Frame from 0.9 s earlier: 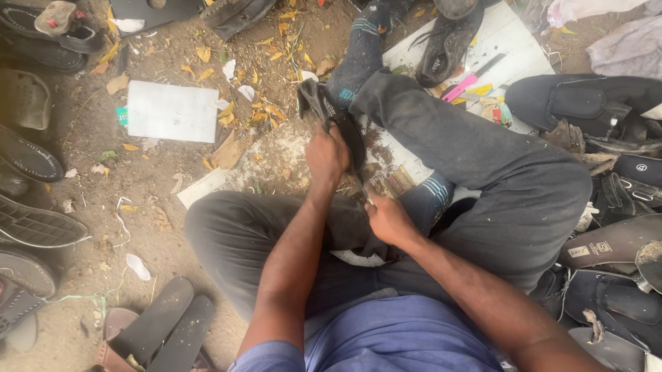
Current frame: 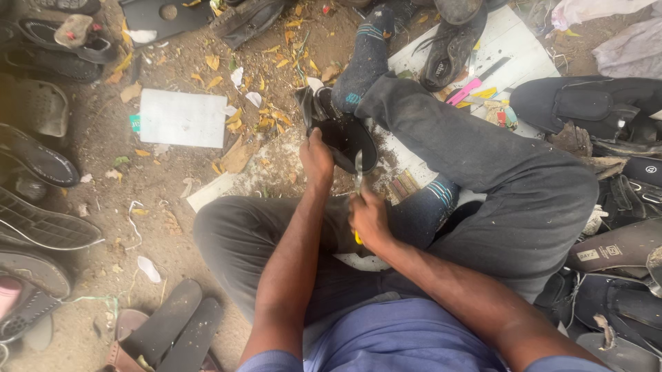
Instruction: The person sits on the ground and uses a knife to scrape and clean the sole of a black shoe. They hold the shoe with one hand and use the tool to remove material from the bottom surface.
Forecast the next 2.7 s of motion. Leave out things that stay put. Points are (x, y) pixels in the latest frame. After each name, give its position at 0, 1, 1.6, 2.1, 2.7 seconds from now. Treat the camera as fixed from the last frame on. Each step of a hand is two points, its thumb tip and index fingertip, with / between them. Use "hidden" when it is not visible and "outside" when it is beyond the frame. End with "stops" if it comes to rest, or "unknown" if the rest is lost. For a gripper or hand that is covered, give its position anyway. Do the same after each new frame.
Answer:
black shoe: (337, 134) (306, 152) (300, 154) (266, 173) (315, 159)
black shoe with white stitching: (327, 102) (327, 102) (327, 102) (327, 102) (366, 129)
yellow-handled knife: (359, 188) (323, 129) (330, 146) (356, 201) (367, 152)
left hand: (314, 129)/(328, 141) (318, 132)/(313, 135) (310, 135)/(306, 137) (265, 148)/(263, 149) (341, 132)/(328, 112)
right hand: (355, 199)/(352, 197) (336, 142)/(328, 124) (342, 158)/(333, 140) (369, 208)/(347, 192) (373, 160)/(370, 145)

